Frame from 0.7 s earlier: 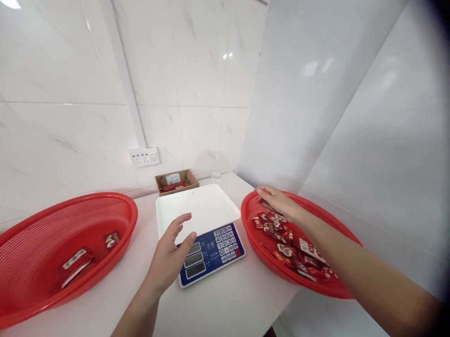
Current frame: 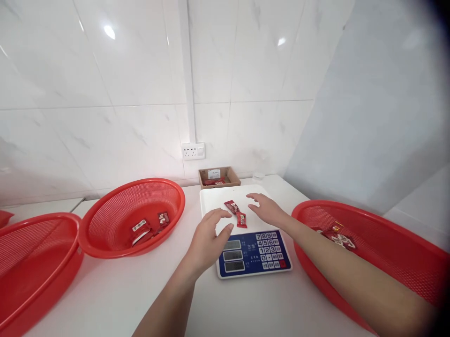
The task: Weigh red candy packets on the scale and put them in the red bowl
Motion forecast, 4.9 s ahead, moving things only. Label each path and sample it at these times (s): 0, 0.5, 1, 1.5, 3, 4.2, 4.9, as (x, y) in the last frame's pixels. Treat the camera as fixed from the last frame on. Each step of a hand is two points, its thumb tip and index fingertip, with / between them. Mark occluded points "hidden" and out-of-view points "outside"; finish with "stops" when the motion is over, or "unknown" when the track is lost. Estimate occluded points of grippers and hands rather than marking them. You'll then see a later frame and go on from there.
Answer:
square red snack packet with gold circle: hidden hidden hidden (356, 229) (249, 234) (266, 231) (264, 240)
long dark red snack packet: hidden hidden hidden (402, 251) (285, 292) (294, 286) (298, 293)
left hand: (230, 224)/(233, 216) (227, 215)/(226, 212) (227, 216)/(224, 211) (244, 226)/(243, 223) (239, 218)/(246, 226) (280, 256)/(281, 242) (261, 233)/(262, 237)
right hand: (251, 204)/(247, 196) (344, 238)/(339, 236) (391, 265)/(363, 241) (383, 220)/(372, 211) (262, 244)/(261, 250) (278, 229)/(263, 232) (275, 239)/(264, 241)

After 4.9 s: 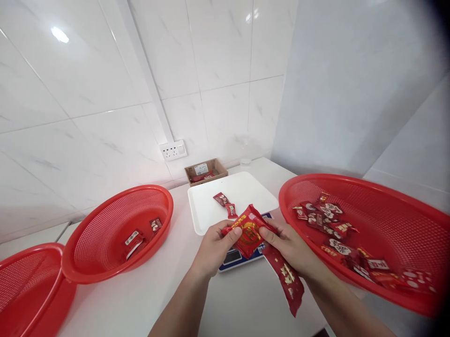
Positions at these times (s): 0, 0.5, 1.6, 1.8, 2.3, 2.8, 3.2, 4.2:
square red snack packet with gold circle: (248, 230) (247, 226) (243, 228) (242, 225) stops
long dark red snack packet: (285, 275) (283, 277) (284, 287) (284, 290) (281, 285) stops
left hand: (242, 226)/(247, 228) (241, 225)/(245, 224) (233, 219)/(245, 229) stops
right hand: (258, 227)/(250, 230) (253, 228)/(247, 231) (253, 234)/(244, 233) (251, 240)/(246, 234) (252, 231)/(257, 242) (252, 231)/(254, 238) (252, 233)/(252, 236) (249, 235)/(248, 236)

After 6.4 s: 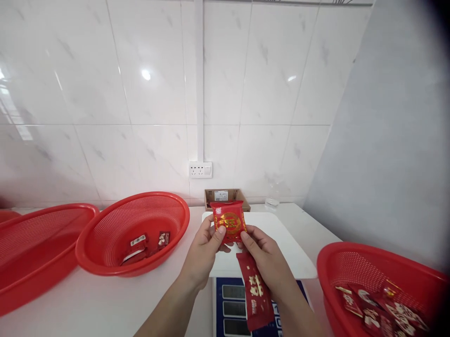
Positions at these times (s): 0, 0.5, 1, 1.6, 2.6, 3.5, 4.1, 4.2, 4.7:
long dark red snack packet: (255, 289) (259, 290) (260, 287) (259, 297) (258, 284) (262, 285) (261, 288) (258, 292) (261, 299)
left hand: (225, 224)/(226, 216) (235, 233)/(234, 218) (237, 234)/(231, 218) (230, 231)/(228, 215) (235, 235)/(228, 214) (234, 234)/(224, 212) (221, 224)/(229, 222) (218, 222)/(230, 226) (218, 222)/(230, 226)
right hand: (241, 230)/(233, 226) (241, 230)/(232, 229) (241, 230)/(233, 229) (241, 235)/(235, 229) (240, 228)/(236, 238) (243, 228)/(240, 239) (242, 230)/(236, 231) (240, 233)/(234, 229) (249, 234)/(237, 231)

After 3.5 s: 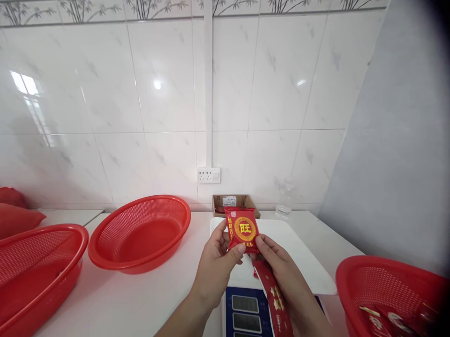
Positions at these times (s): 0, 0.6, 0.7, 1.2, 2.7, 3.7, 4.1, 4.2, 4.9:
square red snack packet with gold circle: (243, 229) (242, 231) (240, 232) (241, 235) (251, 244) (248, 240) stops
long dark red snack packet: (275, 297) (274, 300) (271, 304) (274, 312) (295, 306) (280, 317) (283, 314) (285, 314) (287, 320)
left hand: (245, 241)/(233, 218) (231, 230)/(239, 229) (227, 228)/(240, 233) (228, 228)/(240, 232) (240, 235)/(247, 241) (237, 233)/(244, 235) (238, 235)/(247, 245) (239, 236)/(249, 248) (238, 236)/(248, 252)
right hand: (253, 235)/(250, 247) (253, 237)/(246, 238) (251, 240)/(244, 236) (260, 242)/(248, 238) (268, 236)/(258, 236) (251, 248)/(252, 264) (256, 243)/(252, 260) (257, 241)/(254, 260) (261, 240)/(258, 273)

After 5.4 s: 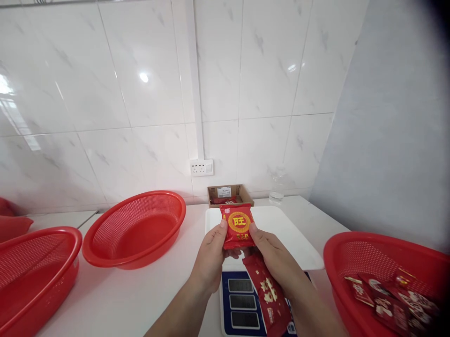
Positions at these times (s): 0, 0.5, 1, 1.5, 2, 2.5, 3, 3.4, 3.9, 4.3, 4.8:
square red snack packet with gold circle: (238, 226) (238, 221) (244, 221) (241, 220) (241, 219) (223, 214) (232, 224) (233, 226) (244, 225) (235, 226) (227, 217)
long dark red snack packet: (268, 292) (265, 287) (270, 286) (265, 284) (263, 280) (252, 297) (265, 285) (264, 281) (269, 271) (271, 280) (295, 260)
left hand: (226, 220)/(240, 233) (229, 221)/(239, 235) (234, 224)/(240, 240) (234, 224)/(236, 241) (234, 224)/(238, 238) (228, 223)/(232, 211) (222, 220)/(237, 219) (220, 218)/(238, 224) (231, 223)/(239, 220) (223, 218)/(229, 211) (225, 220)/(225, 209)
right hand: (247, 223)/(246, 251) (247, 220)/(241, 246) (254, 217)/(250, 245) (252, 217)/(241, 242) (247, 219)/(239, 228) (232, 241)/(229, 220) (246, 224)/(238, 228) (246, 223)/(237, 224) (257, 215)/(251, 218) (250, 223)/(250, 233) (294, 211)/(290, 210)

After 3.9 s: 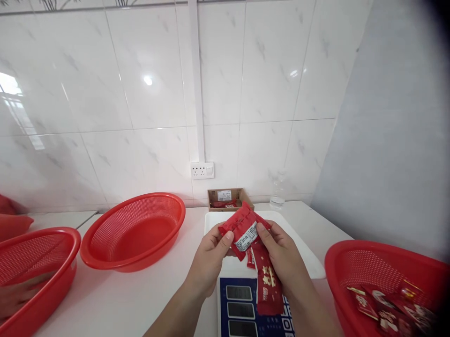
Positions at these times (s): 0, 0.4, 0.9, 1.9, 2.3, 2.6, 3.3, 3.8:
square red snack packet with gold circle: (243, 230) (235, 231) (226, 221) (234, 237) (237, 242) stops
long dark red snack packet: (268, 279) (270, 288) (295, 268) (241, 250) (233, 244) (223, 238) (223, 242) (220, 241)
left hand: (230, 228)/(238, 225) (222, 222)/(229, 216) (224, 225)/(225, 213) (254, 263)/(254, 250) unknown
right hand: (257, 221)/(251, 223) (249, 228)/(249, 239) (295, 217)/(291, 216) (323, 268)/(318, 243) outside outside/(416, 315) unknown

